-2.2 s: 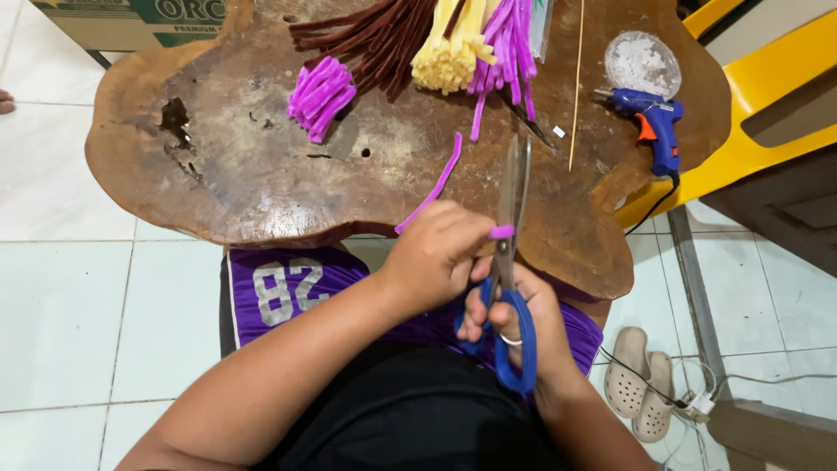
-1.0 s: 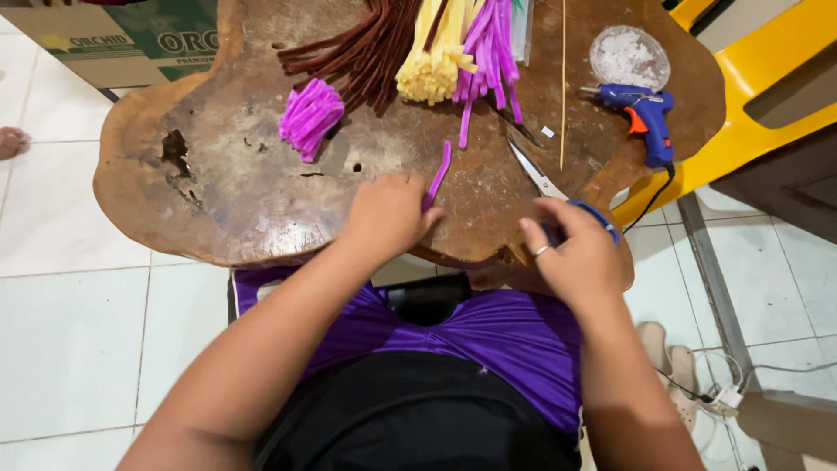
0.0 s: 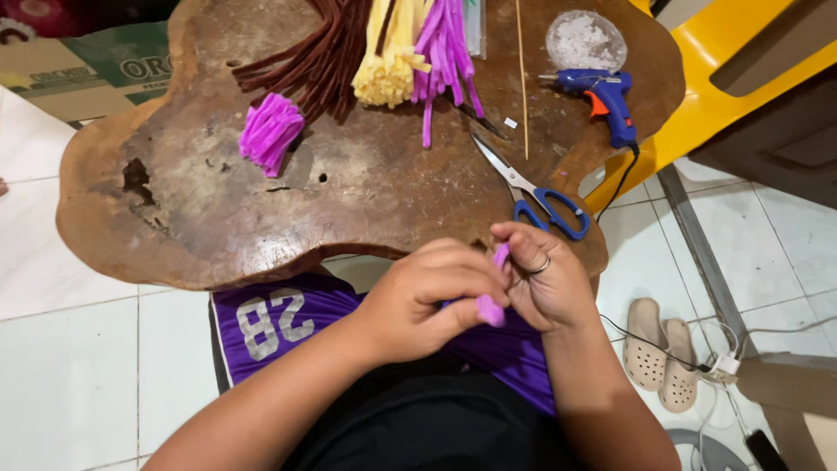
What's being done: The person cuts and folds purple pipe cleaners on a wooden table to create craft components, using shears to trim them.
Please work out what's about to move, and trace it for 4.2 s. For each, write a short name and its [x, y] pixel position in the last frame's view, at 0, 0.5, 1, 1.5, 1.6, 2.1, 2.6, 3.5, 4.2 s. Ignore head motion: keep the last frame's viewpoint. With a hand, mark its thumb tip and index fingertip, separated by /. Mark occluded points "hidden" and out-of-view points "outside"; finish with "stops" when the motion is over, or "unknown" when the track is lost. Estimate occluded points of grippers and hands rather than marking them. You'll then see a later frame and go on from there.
blue-handled scissors: [527, 187] [527, 187] [527, 187] [527, 187] [527, 187] [527, 187] [527, 187] [521, 236] [482, 271]
short purple pipe cleaner: [494, 284] [494, 280] [500, 282] [499, 297] [502, 299] [513, 274] [465, 261] [413, 176] [467, 222]
left hand: [502, 311]/[512, 305] [482, 283]/[488, 269] [485, 293]/[495, 282] [493, 322]/[498, 309] [488, 307]/[506, 308] [500, 283]/[502, 320] [474, 262]/[497, 277] [423, 184]/[444, 194] [428, 254]/[478, 199]
right hand: [515, 235]/[500, 229] [492, 288]/[507, 254] [518, 268]/[518, 252] [519, 271]/[513, 268] [522, 278]/[510, 274] [540, 242]/[523, 248] [461, 324]/[463, 316] [536, 278]/[542, 205] [530, 371]/[461, 257]

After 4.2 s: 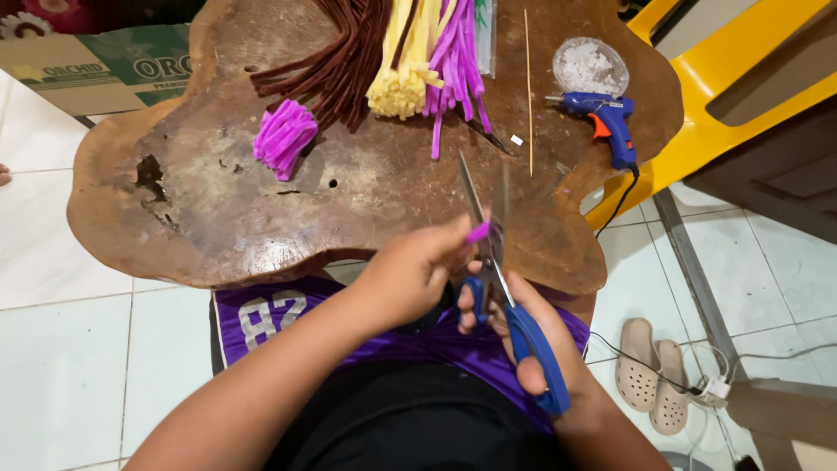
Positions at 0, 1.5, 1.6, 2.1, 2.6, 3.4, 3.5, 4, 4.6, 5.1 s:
blue-handled scissors: [497, 281] [470, 290] [470, 287] [466, 291] [475, 286] [537, 215] [526, 205] [520, 201] stops
short purple pipe cleaner: [477, 234] [468, 254] [467, 252] [463, 253] [465, 251] [289, 114] hidden hidden hidden hidden
bunch of short purple pipe cleaner pieces: [284, 137] [284, 137] [284, 137] [284, 137] [284, 137] [284, 137] [296, 122] [305, 125] [296, 132] [299, 133]
left hand: [438, 264]/[490, 213] [428, 270]/[477, 251] [422, 269]/[474, 249] [425, 268]/[474, 245] [422, 272]/[482, 237] [289, 139]/[283, 126] [297, 141]/[277, 108] [304, 123]/[298, 110] [382, 104]/[392, 74] [323, 169]/[343, 159]
right hand: [539, 379]/[471, 268] [504, 376]/[450, 295] [498, 377]/[450, 297] [491, 376]/[446, 299] [502, 359]/[450, 289] [542, 248]/[544, 209] [537, 241]/[539, 205] [526, 228]/[531, 207] [531, 232]/[531, 217] [528, 230]/[531, 217]

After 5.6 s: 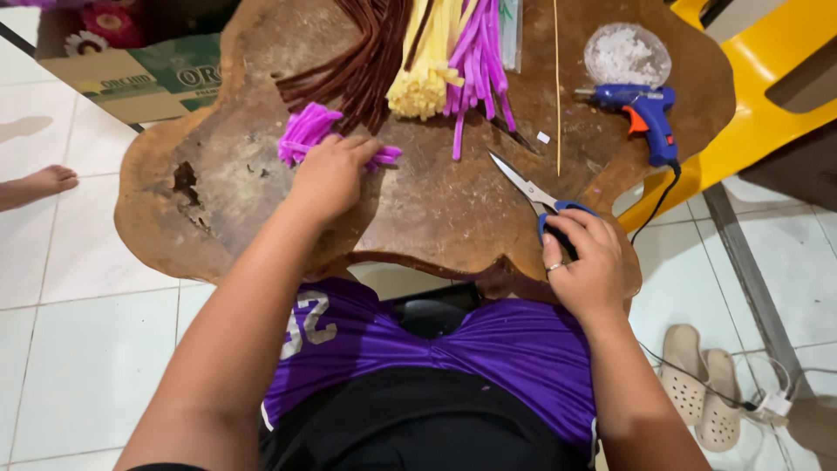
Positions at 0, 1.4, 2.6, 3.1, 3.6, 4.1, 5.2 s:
left hand: [364, 171]/[381, 148] [330, 150]/[315, 118] [327, 136]/[330, 111] [472, 145]/[490, 121] [484, 147]/[498, 116] [485, 138]/[512, 105] [443, 385]/[488, 408]
right hand: [545, 235]/[548, 220] [544, 237]/[544, 223] [546, 239]/[545, 223] [549, 238]/[547, 222] [547, 237]/[548, 224] [548, 237]/[546, 224] [552, 414]/[540, 315]

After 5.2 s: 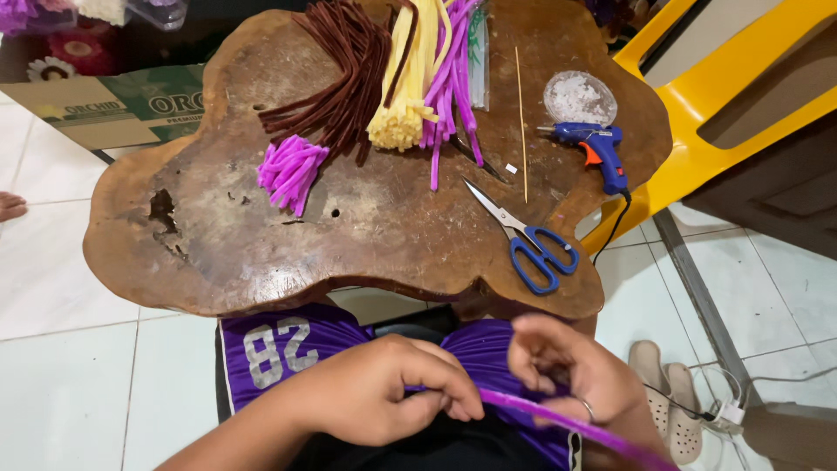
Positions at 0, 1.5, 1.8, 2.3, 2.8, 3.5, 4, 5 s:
blue-handled scissors: [517, 226] [517, 226] [517, 226] [517, 226] [517, 226] [515, 223] [516, 256] [504, 285]
purple pipe cleaner: [549, 416] [501, 311] [501, 311] [482, 347] [518, 300] [433, 256] [394, 209] [470, 274]
left hand: [433, 397]/[476, 416] [483, 329]/[483, 317] [483, 329]/[486, 311] [493, 318]/[497, 354] [489, 321]/[482, 352] [443, 269]/[465, 281] [398, 221]/[419, 228] [471, 305]/[487, 257]
right hand: [534, 422]/[519, 327] [504, 315]/[491, 294] [505, 312]/[489, 298] [509, 304]/[485, 306] [563, 258]/[542, 253] [521, 269]/[527, 235] [540, 295]/[543, 247] [584, 409]/[482, 287]

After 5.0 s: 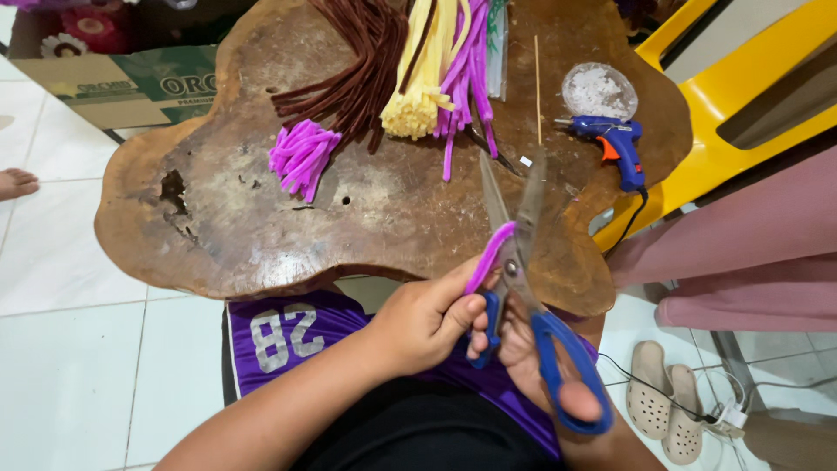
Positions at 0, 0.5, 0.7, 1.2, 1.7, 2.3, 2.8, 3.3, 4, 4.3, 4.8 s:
blue-handled scissors: [515, 281] [485, 331] [489, 328] [514, 309] [508, 331] [500, 316] [551, 227] [543, 221] stops
purple pipe cleaner: [481, 268] [470, 320] [473, 318] [477, 287] [459, 273] [477, 295] [435, 240] [497, 233] [488, 253] [509, 255] [500, 269]
short purple pipe cleaner: hidden hidden hidden hidden hidden hidden [453, 237] [508, 238] [419, 199] stops
left hand: [480, 299]/[499, 252] [460, 341]/[475, 322] [460, 342]/[478, 321] [459, 316]/[479, 290] [444, 297]/[465, 269] [461, 322]/[482, 297] [425, 258]/[433, 246] [477, 246]/[485, 249] [487, 236]/[507, 227] [502, 264]/[514, 251] [488, 282]/[501, 276]
right hand: [593, 411]/[493, 282] [477, 361]/[441, 359] [479, 370]/[442, 366] [567, 399]/[472, 342] [588, 440]/[454, 354] [552, 420]/[463, 349] [550, 276]/[569, 245] [541, 218]/[533, 216] [551, 239]/[539, 237] [532, 247]/[525, 242] [510, 264]/[507, 262]

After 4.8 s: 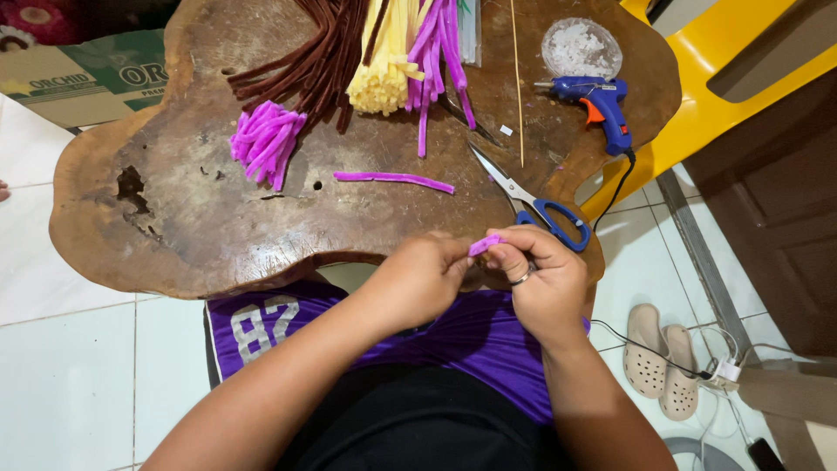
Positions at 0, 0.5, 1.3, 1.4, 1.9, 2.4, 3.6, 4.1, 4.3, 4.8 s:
blue-handled scissors: [521, 194] [521, 194] [521, 194] [521, 194] [521, 194] [521, 194] [474, 271] [479, 278] [483, 276] [488, 282]
purple pipe cleaner: [483, 246] [482, 253] [496, 249] [496, 250] [479, 286] [464, 243] [420, 172] [463, 239] [469, 236] [477, 254]
left hand: [471, 260]/[485, 252] [470, 270]/[481, 270] [488, 263]/[503, 253] [484, 265]/[499, 257] [498, 260]/[499, 289] [474, 247]/[505, 260] [433, 193]/[453, 160] [445, 252]/[496, 206] [439, 253]/[489, 204] [451, 267]/[482, 261]
right hand: [491, 239]/[489, 238] [491, 245]/[486, 243] [499, 242]/[495, 238] [499, 243]/[495, 241] [503, 246]/[503, 254] [469, 298]/[471, 291] [507, 336]/[476, 273] [502, 361]/[472, 273] [487, 344]/[470, 295] [504, 364]/[458, 303]

